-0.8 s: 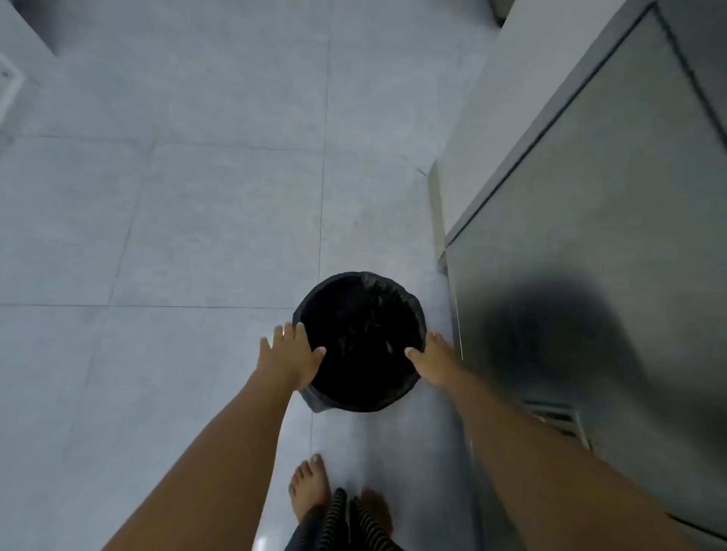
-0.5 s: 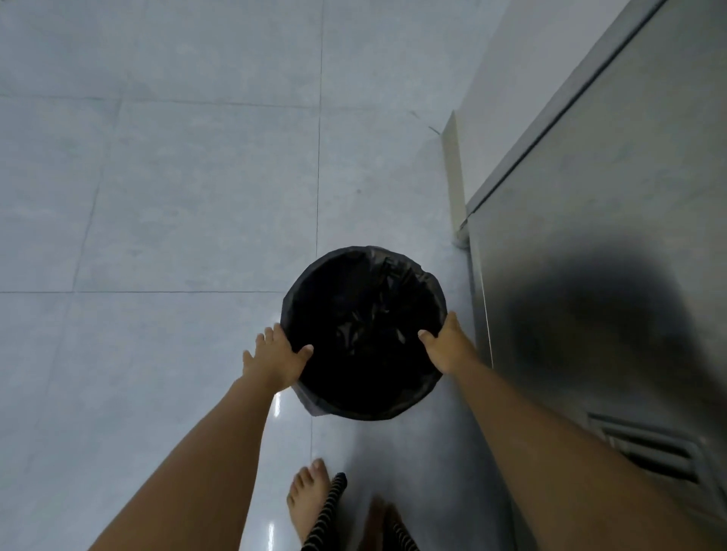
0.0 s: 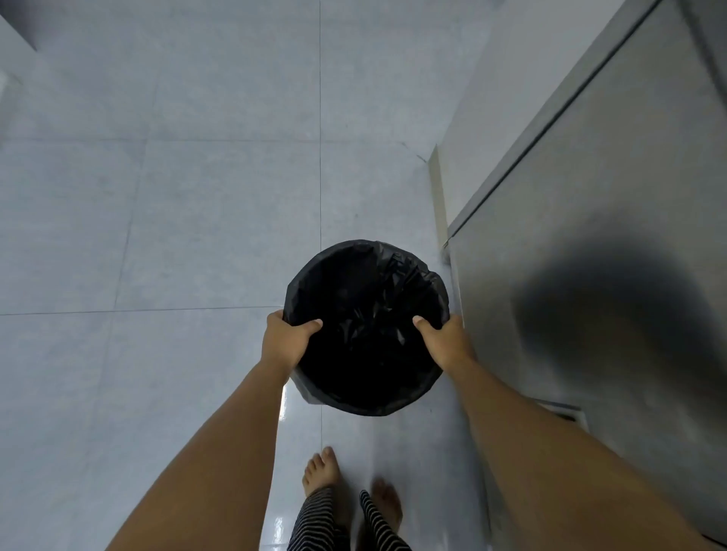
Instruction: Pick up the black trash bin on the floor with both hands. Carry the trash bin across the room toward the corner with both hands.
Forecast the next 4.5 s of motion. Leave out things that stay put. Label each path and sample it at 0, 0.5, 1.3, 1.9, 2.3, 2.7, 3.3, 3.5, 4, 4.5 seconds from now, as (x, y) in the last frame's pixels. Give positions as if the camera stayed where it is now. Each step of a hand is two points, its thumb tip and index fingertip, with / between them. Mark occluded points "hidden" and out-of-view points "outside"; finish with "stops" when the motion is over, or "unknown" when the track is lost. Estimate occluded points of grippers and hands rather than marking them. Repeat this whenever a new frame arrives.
black trash bin with bag liner: (366, 327) (367, 261) outside outside outside outside outside outside outside outside
left hand: (320, 321)/(297, 317) (264, 209)/(249, 233) outside outside outside outside outside outside outside outside
right hand: (415, 316)/(439, 323) (462, 233)/(497, 257) outside outside outside outside outside outside outside outside

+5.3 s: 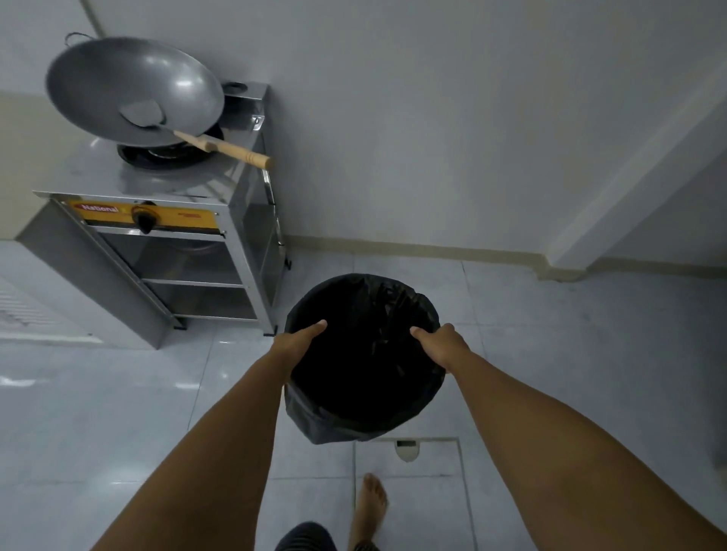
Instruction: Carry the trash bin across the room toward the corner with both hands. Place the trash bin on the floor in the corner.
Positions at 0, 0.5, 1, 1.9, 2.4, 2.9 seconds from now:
black trash bin with bag liner: (363, 356) (353, 273) (338, 281) (337, 296) (337, 268) (336, 255)
left hand: (328, 320)/(305, 333) (327, 246)/(313, 265) (319, 269)/(307, 282) (314, 298)/(298, 292) (316, 268)/(301, 266) (318, 260)/(301, 255)
right hand: (410, 327)/(439, 333) (384, 257)/(408, 263) (359, 275)/(377, 273) (360, 298)/(377, 290) (360, 267)/(374, 260) (358, 259)/(369, 251)

